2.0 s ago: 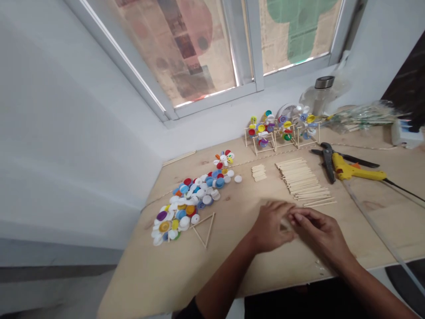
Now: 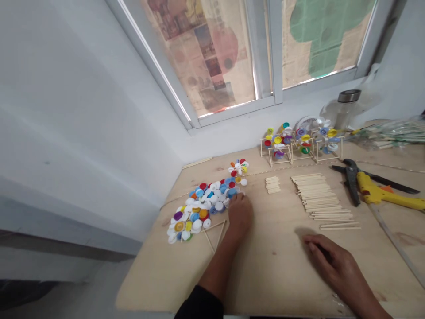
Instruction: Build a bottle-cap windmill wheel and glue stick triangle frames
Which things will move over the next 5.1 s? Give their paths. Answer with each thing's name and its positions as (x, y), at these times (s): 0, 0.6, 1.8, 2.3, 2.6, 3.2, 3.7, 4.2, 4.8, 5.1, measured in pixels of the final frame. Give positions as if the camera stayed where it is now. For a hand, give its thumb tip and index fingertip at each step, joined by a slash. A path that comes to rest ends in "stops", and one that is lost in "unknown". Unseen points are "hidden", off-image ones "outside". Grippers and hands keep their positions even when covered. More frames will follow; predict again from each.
left hand: (247, 203)/(248, 204) (248, 205)/(249, 206) (261, 190)/(263, 195) (227, 180)/(230, 174) (228, 182)/(231, 178) (248, 178)/(248, 182) (289, 207)/(295, 203) (303, 208)/(298, 195) (301, 202)/(294, 192) (299, 203)/(291, 192)
right hand: (310, 249)/(304, 242) (309, 247)/(303, 244) (309, 248)/(301, 246) (308, 249)/(301, 246) (307, 249)/(300, 245) (308, 248)/(301, 247) (339, 236)/(330, 226) (352, 208)/(343, 202) (338, 205)/(330, 201) (341, 201)/(333, 197)

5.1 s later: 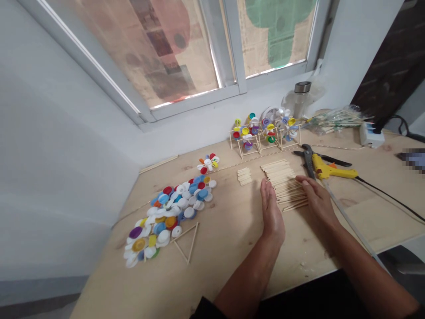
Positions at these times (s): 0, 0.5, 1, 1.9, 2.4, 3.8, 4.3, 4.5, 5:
wooden stick: hidden hidden hidden hidden hidden (266, 197) (257, 203) (258, 203) (253, 199)
wooden stick: hidden hidden hidden hidden hidden (269, 202) (261, 208) (261, 210) (258, 203)
left hand: (269, 190)/(262, 181) (266, 189)/(261, 182) (269, 197)/(271, 191) (265, 199)/(268, 193) (264, 199)/(267, 193) (260, 197)/(263, 195) (255, 196)/(257, 195) (258, 197)/(258, 198) (253, 195)/(254, 196)
right hand: (304, 182)/(297, 179) (300, 197)/(296, 193) (293, 206)/(291, 208) (291, 204)/(297, 210) (291, 207)/(295, 211) (266, 197)/(269, 200) (254, 205)/(260, 206) (256, 203)/(261, 207) (257, 208)/(259, 211)

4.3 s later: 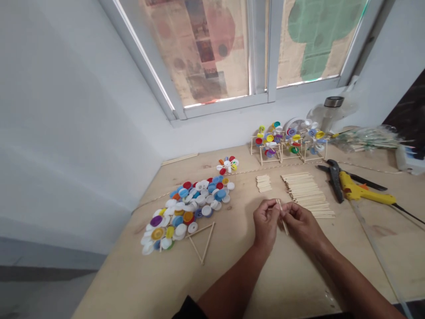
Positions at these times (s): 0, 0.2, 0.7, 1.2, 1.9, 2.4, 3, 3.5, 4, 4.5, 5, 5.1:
wooden stick: (280, 214) (281, 214) (276, 209) (273, 202) (277, 206) (278, 210) (279, 211) (277, 205) (267, 214) stops
wooden stick: (284, 219) (285, 221) (281, 213) (277, 207) (280, 210) (283, 210) (282, 211) (285, 206) (277, 212) stops
left hand: (279, 205)/(280, 205) (281, 207)/(281, 208) (277, 204)/(276, 206) (277, 204)/(278, 206) (280, 205)/(282, 209) (283, 207)/(285, 207) (281, 207)/(282, 208) (276, 206)/(276, 210) (265, 217)/(264, 218) stops

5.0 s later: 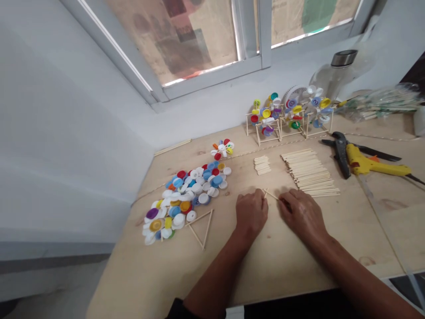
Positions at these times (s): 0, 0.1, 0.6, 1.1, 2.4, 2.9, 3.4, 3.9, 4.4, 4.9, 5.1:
wooden stick: (264, 197) (264, 198) (262, 207) stops
left hand: (264, 201)/(263, 200) (263, 201)/(264, 201) (254, 190)/(256, 193) (256, 194)/(259, 196) (251, 215)/(257, 219) stops
right hand: (281, 200)/(281, 201) (281, 200)/(281, 201) (301, 185)/(299, 186) (301, 189)/(297, 189) (269, 207)/(262, 197) stops

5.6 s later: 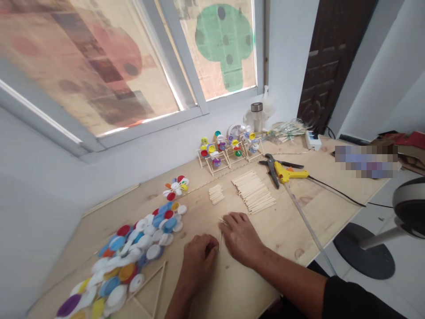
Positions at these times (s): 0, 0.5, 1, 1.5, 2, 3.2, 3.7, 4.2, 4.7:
left hand: (213, 249)/(216, 252) (217, 253)/(219, 250) (220, 252)/(220, 254) (219, 252)/(220, 254) (219, 251)/(220, 252) (220, 257)/(223, 257) outside outside (215, 236)/(218, 236)

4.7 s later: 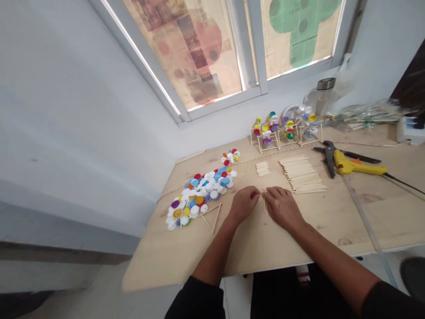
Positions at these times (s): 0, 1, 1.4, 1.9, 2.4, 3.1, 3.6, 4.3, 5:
wooden stick: (264, 203) (263, 195) (264, 193) (262, 192) (263, 193) (262, 197) stops
left hand: (257, 197)/(259, 199) (264, 199)/(262, 202) (264, 195)/(262, 198) (261, 193)/(260, 196) (262, 194)/(261, 198) (260, 189)/(265, 187) stops
right hand: (267, 200)/(262, 197) (275, 194)/(276, 197) (276, 192)/(276, 196) (275, 192)/(276, 195) (275, 192)/(276, 194) (275, 191)/(275, 194) (298, 180)/(295, 178) (355, 171)/(352, 160) (359, 170)/(360, 158)

